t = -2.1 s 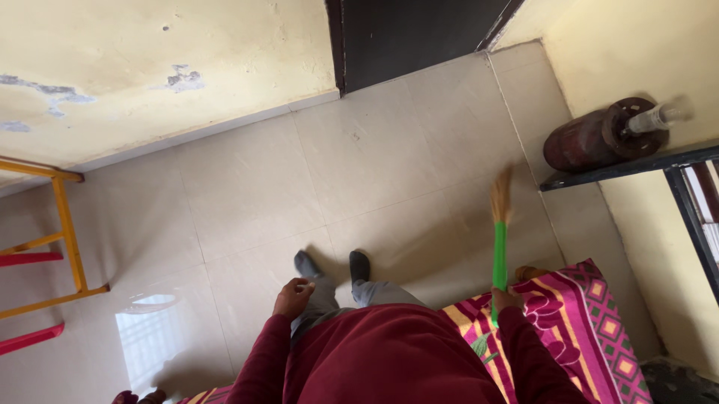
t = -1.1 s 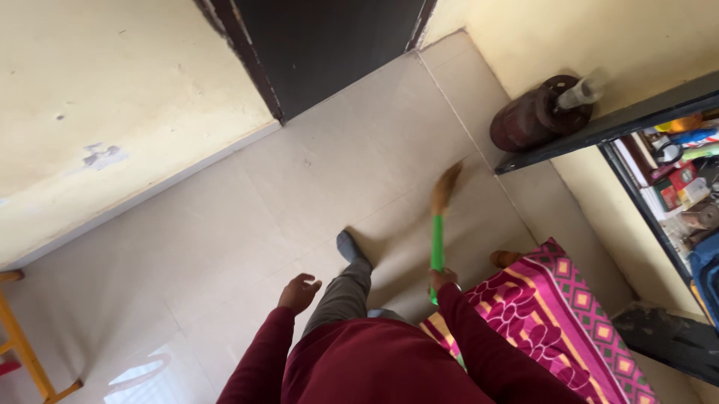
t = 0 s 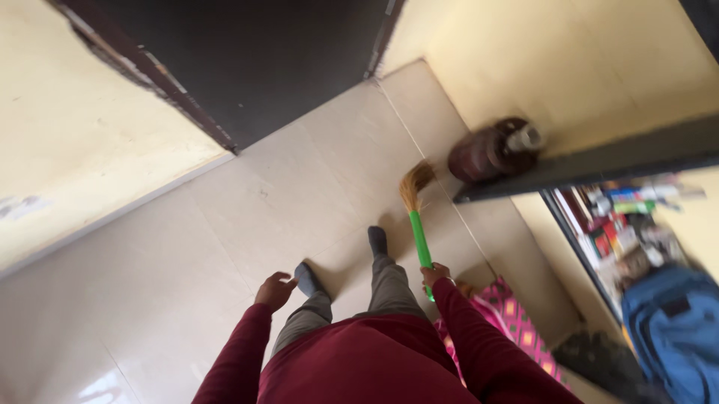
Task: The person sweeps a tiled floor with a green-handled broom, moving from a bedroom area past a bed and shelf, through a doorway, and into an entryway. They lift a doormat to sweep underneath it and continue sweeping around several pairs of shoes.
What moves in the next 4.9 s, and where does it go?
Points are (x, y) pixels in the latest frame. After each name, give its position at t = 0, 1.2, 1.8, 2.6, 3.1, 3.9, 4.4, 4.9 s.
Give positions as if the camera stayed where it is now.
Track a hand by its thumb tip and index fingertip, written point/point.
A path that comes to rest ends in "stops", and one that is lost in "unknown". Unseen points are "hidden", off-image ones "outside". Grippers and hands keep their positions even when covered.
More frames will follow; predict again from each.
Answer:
green-handled broom: (418, 228) (484, 90) (483, 101) (486, 86) (449, 109) (444, 123) (481, 102) (433, 147)
left hand: (299, 279)/(291, 276) (364, 243)/(353, 246) (363, 229)/(353, 231) (367, 226)/(356, 230) (365, 229)/(355, 233) (368, 237)/(358, 240) (366, 243)/(356, 246) (374, 242)/(364, 245)
right hand: (418, 264)/(421, 267) (489, 130)/(492, 132) (509, 151)/(505, 138) (506, 139)/(511, 127) (481, 147)/(482, 135) (482, 167)/(479, 156) (491, 137)/(491, 141) (478, 186)/(474, 174)

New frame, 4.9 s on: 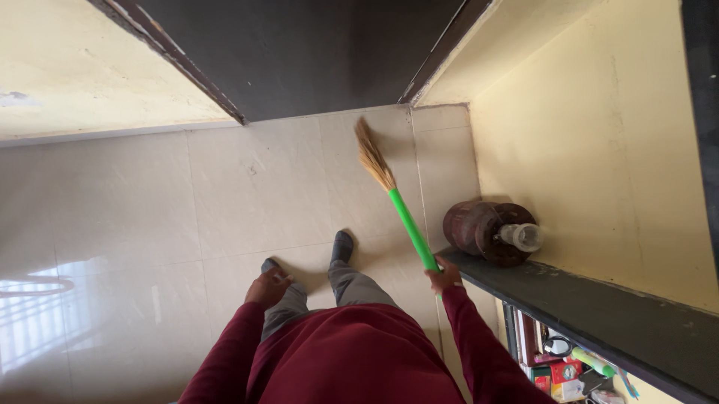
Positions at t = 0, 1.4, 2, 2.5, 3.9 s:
green-handled broom: (401, 208) (337, 266) (339, 294) (333, 268) (246, 285)
left hand: (290, 278)/(283, 275) (234, 316)/(230, 309) (212, 334)/(209, 327) (227, 331)/(209, 311) (187, 372)/(180, 364)
right hand: (425, 268)/(430, 253) (340, 319)/(345, 313) (326, 333)/(329, 332) (343, 336)/(348, 324) (279, 334)/(286, 308)

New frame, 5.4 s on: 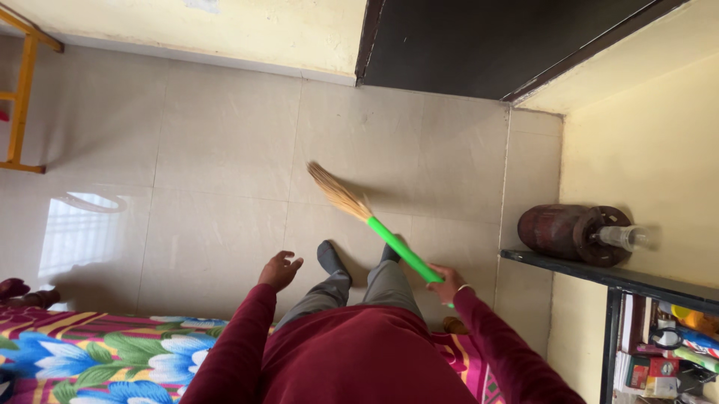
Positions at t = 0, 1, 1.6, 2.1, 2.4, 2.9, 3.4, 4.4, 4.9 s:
green-handled broom: (383, 232) (345, 185) (392, 172) (424, 183) (452, 173) (466, 153) (471, 173) hidden hidden
dark brown door: (489, 43) (489, 43) (489, 43) (489, 43) (489, 43) outside outside outside (708, 62)
left hand: (301, 260)/(291, 255) (296, 261)/(286, 256) (299, 257)/(290, 253) (354, 194)/(345, 188) (397, 111)/(390, 102) outside outside outside outside
right hand: (429, 286)/(429, 261) (365, 226)/(365, 218) (411, 231)/(412, 220) (441, 250)/(444, 234) (462, 232)/(465, 219) (458, 195)/(467, 188) (461, 207)/(469, 203) unknown

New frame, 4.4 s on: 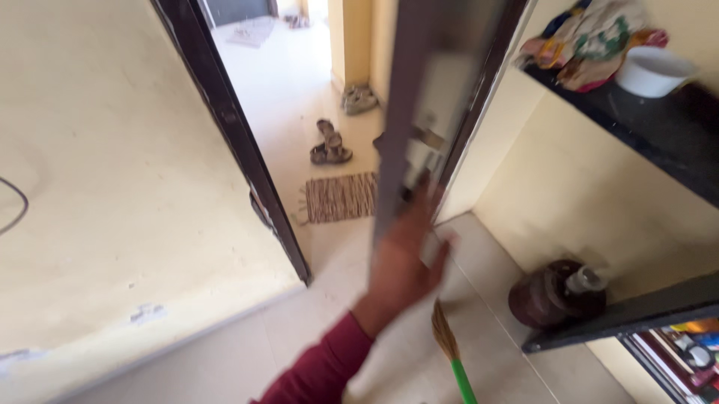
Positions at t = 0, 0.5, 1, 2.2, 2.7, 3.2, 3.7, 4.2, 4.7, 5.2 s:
green-handled broom: hidden hidden hidden (410, 292) (407, 279) (380, 308) (376, 274) (375, 305) (372, 249) (408, 302)
dark brown door: (433, 123) (538, 258) stops
left hand: (449, 241)/(437, 189) (578, 370)/(592, 311) (378, 360)/(381, 338) (341, 342)/(337, 332) (354, 341)/(344, 336) (349, 344)/(339, 340) (342, 359)/(332, 358) (339, 356)/(328, 356) (337, 368)/(326, 370) (342, 360)/(332, 363)

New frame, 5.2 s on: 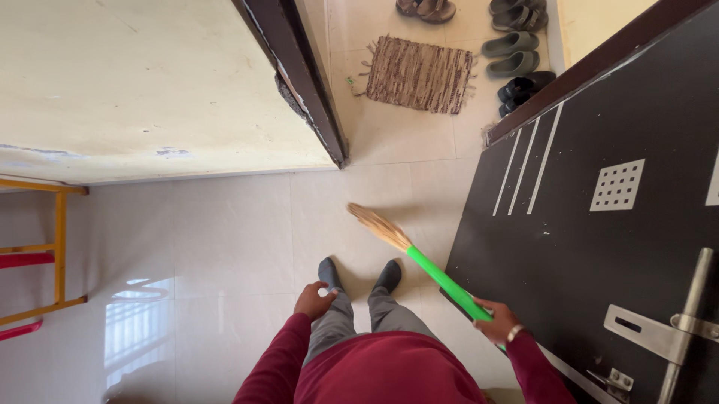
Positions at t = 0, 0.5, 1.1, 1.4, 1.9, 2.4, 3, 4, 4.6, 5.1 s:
green-handled broom: (427, 266) (425, 191) (419, 232) (420, 181) (426, 135) (467, 62) outside outside outside outside
left hand: (335, 293)/(325, 286) (330, 300)/(319, 293) (345, 284)/(335, 277) (348, 256)/(338, 251) (367, 178)/(357, 175) (401, 105)/(388, 106) (400, 14)/(388, 27) outside outside outside
right hand: (474, 323)/(475, 295) (452, 242)/(455, 223) (463, 283)/(464, 260) (454, 228)/(455, 210) (468, 186)/(469, 170) (524, 108)/(520, 97) (545, 26)/(550, 21) outside outside outside

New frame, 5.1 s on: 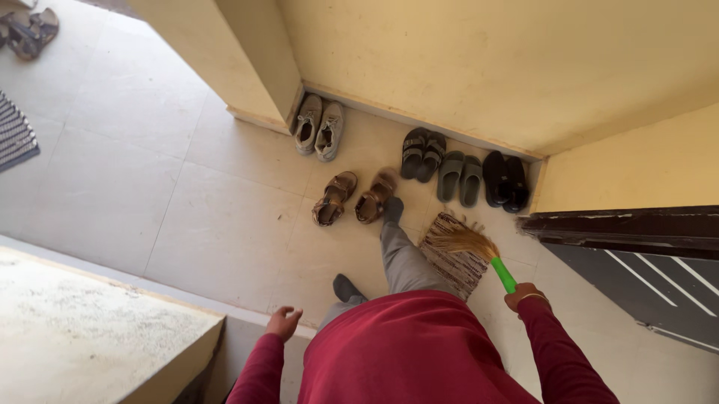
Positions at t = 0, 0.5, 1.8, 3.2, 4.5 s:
green-handled broom: (498, 265) (521, 229) (484, 217) (554, 278) outside
left hand: (305, 305)/(294, 304) (328, 228)/(315, 228) (276, 191)/(265, 192) (379, 190)/(365, 184) (693, 275)/(680, 266)
right hand: (509, 297)/(517, 289) (536, 254)/(540, 253) (484, 240)/(495, 243) (583, 355)/(585, 340) outside

